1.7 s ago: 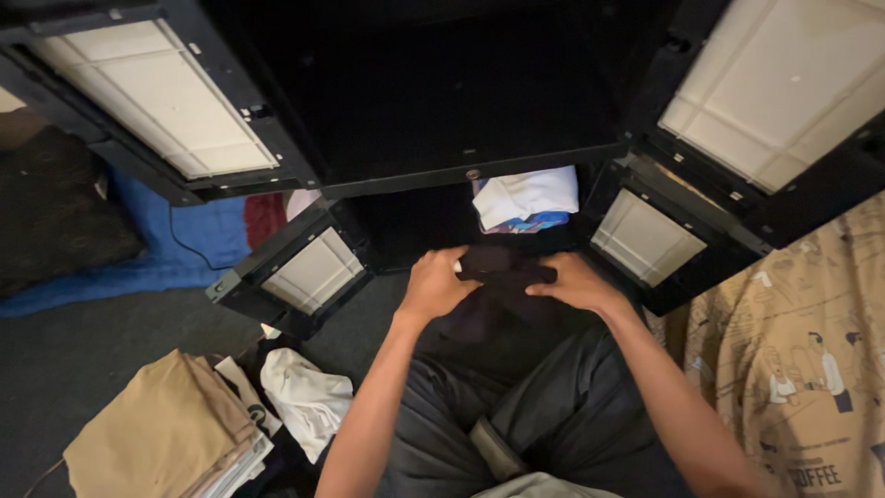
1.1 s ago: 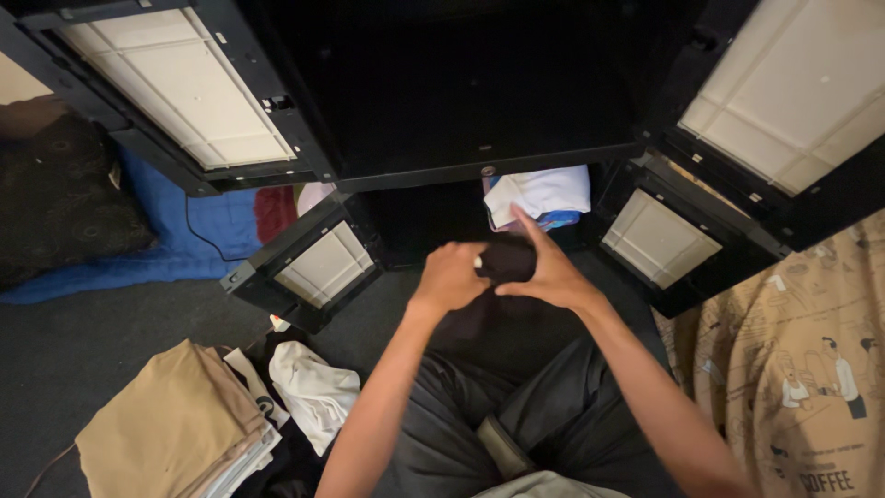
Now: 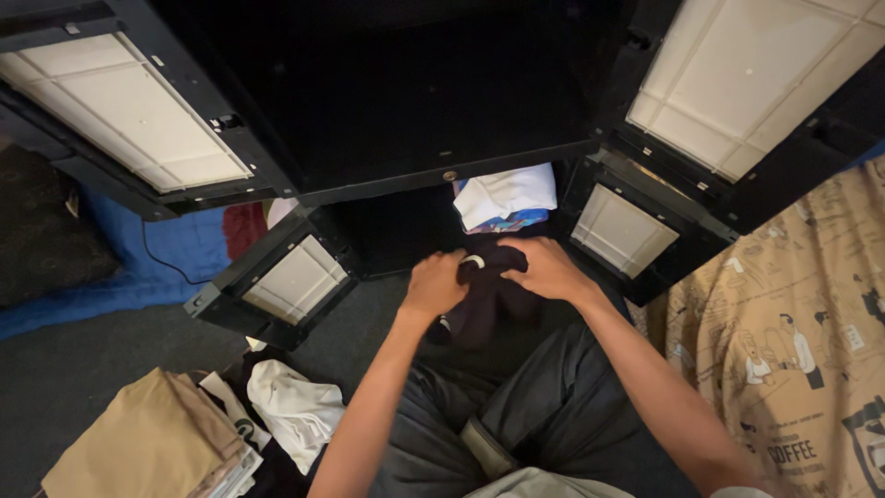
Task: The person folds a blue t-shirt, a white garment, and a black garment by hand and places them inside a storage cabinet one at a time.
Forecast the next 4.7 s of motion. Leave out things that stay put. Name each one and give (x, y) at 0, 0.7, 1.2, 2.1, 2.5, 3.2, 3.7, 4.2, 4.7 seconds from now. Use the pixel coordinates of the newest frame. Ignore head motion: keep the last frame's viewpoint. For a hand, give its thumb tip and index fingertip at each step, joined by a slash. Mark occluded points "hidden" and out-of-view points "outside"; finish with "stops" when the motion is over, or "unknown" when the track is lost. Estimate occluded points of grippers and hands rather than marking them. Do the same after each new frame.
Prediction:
plain dark maroon garment: (492, 288) (490, 295) (506, 293) (481, 304) (481, 299) (488, 290) (495, 297) stops
left hand: (466, 282)/(466, 252) (480, 281)/(473, 251) (494, 297)/(482, 282) (428, 276)/(405, 258) (424, 301)/(398, 290) (448, 284)/(426, 275) (448, 268)/(431, 264) (471, 283)/(442, 285) (468, 282)/(444, 284)
right hand: (503, 278)/(499, 244) (490, 285)/(486, 258) (521, 265)/(507, 233) (533, 275)/(550, 263) (545, 269)/(552, 256) (523, 267)/(540, 254) (529, 270)/(548, 260) (519, 274)/(544, 263) (517, 268)/(548, 261)

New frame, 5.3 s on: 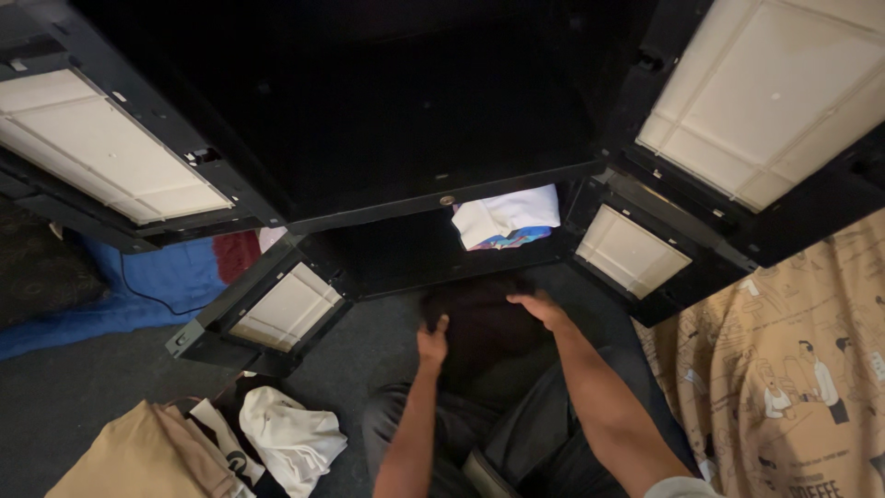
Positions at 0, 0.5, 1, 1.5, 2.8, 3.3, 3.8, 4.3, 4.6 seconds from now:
plain dark maroon garment: (484, 321) (464, 289) (486, 240) (492, 238) (480, 212) (478, 222) (503, 207) (489, 221) (484, 220)
left hand: (448, 310)/(433, 309) (422, 266)/(418, 256) (446, 200)/(436, 195) (462, 166)/(450, 158) (464, 200)/(443, 198) (470, 209)/(456, 208) (503, 213)/(497, 199) (480, 215)/(446, 211) (483, 235)/(452, 217)
right hand: (506, 296)/(521, 292) (508, 272)/(514, 272) (538, 238)/(548, 233) (529, 212)/(526, 214) (493, 205)/(490, 211) (486, 206)/(491, 208) (498, 204)/(503, 183) (507, 209)/(508, 206) (506, 205)/(511, 195)

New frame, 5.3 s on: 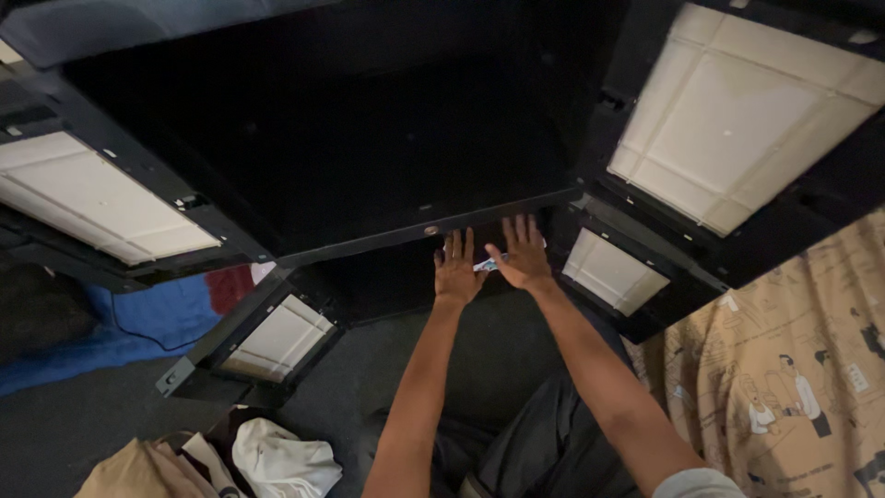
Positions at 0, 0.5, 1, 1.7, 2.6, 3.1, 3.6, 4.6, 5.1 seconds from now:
plain dark maroon garment: (488, 237) (492, 233) (499, 237) (488, 246) (471, 272) stops
left hand: (488, 271)/(468, 227) (506, 267)/(468, 220) (502, 290)/(485, 228) (498, 316)/(466, 258) (448, 356)/(410, 321) (299, 471)/(257, 445) outside outside outside
right hand: (487, 245)/(508, 216) (498, 234)/(521, 207) (502, 238)/(519, 212) (504, 239)/(521, 215) (506, 264)/(521, 244) (391, 353)/(361, 333) outside outside outside

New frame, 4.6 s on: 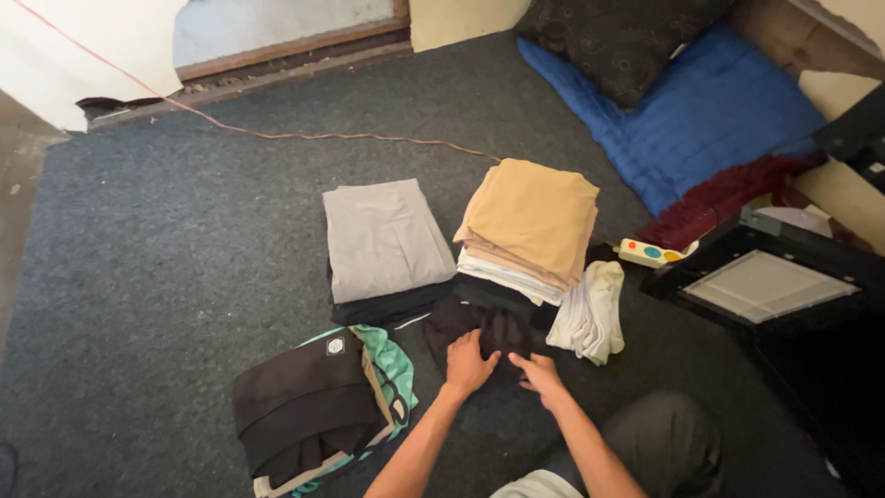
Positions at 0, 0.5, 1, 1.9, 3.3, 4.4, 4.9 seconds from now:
dark shorts with white logo and drawstring: (491, 339) (550, 341) (853, 402) outside outside outside outside
left hand: (498, 354)/(479, 329) (536, 322)/(526, 310) (828, 385)/(813, 366) outside outside outside outside
right hand: (510, 354)/(511, 357) (568, 321)/(564, 311) outside/(879, 396) outside outside outside outside

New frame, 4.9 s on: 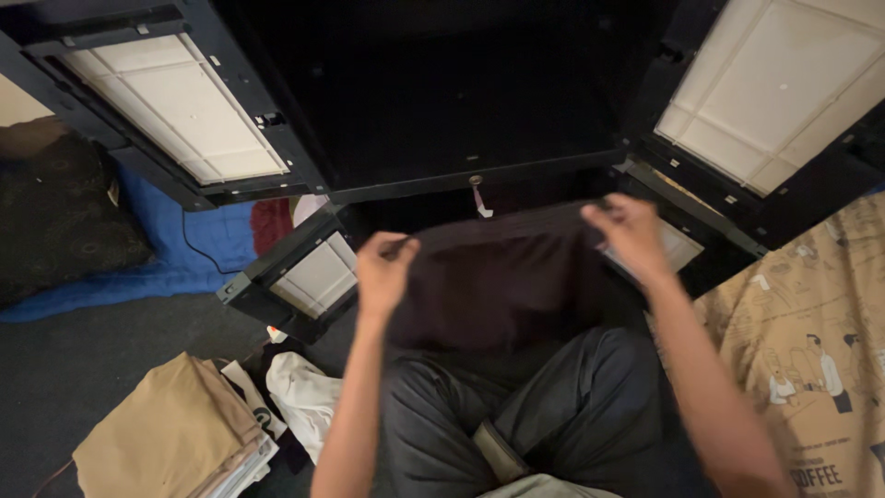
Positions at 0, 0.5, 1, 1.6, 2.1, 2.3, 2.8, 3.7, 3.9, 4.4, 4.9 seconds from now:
dark shorts with white logo and drawstring: (498, 281) (518, 293) (519, 284) (532, 271) (528, 267) (525, 269) (536, 266) (463, 315) (474, 319) (480, 307) (487, 307)
left hand: (415, 242)/(406, 239) (511, 240)/(502, 226) (522, 290)/(513, 237) (505, 273)/(493, 238) (496, 249)/(490, 241) (487, 250)/(469, 245) (501, 245)/(495, 229) (407, 333)/(401, 335) (399, 347)/(378, 352) (428, 314)/(404, 310) (432, 320)/(408, 309)
right hand: (586, 210)/(595, 204) (514, 237)/(513, 231) (542, 261)/(530, 245) (561, 224)/(556, 211) (576, 208)/(571, 196) (579, 208)/(574, 197) (602, 216)/(600, 202) (442, 256)/(436, 245) (494, 258)/(492, 252) (546, 299)/(553, 288) (555, 277)/(558, 268)

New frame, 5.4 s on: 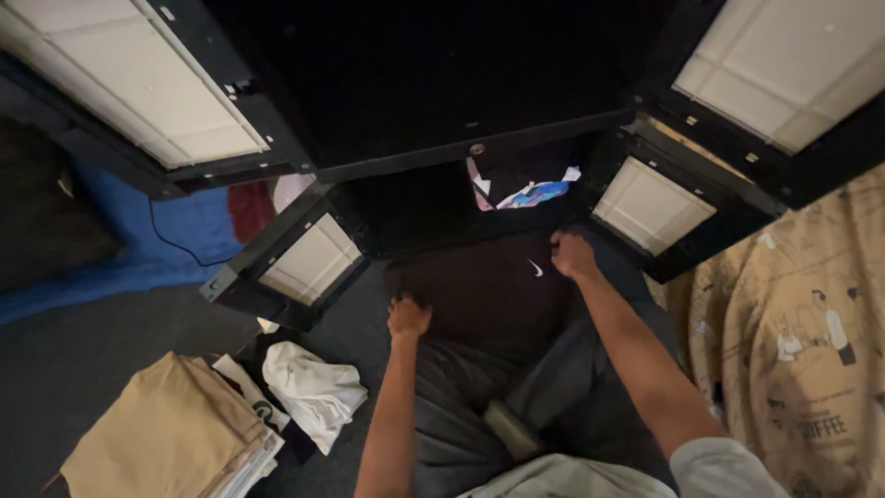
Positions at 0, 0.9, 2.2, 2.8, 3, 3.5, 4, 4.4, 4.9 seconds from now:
dark shorts with white logo and drawstring: (481, 288) (474, 287) (478, 288) (472, 285) (476, 288) (476, 287) (482, 285) (469, 274) (465, 271)
left hand: (431, 307)/(406, 297) (413, 309)/(384, 308) (412, 311)/(385, 307) (405, 318)/(396, 319) (409, 322)/(396, 326) (413, 319)/(396, 323) (402, 334)/(391, 333) (378, 277)/(386, 288) (407, 287)/(377, 297)
right hand: (552, 250)/(552, 240) (546, 282)/(558, 277) (539, 302)/(544, 294) (538, 295)/(540, 290) (548, 308)/(560, 296) (549, 274)/(552, 272) (564, 276)/(572, 284) (578, 239)/(570, 247) (548, 272)/(545, 244)

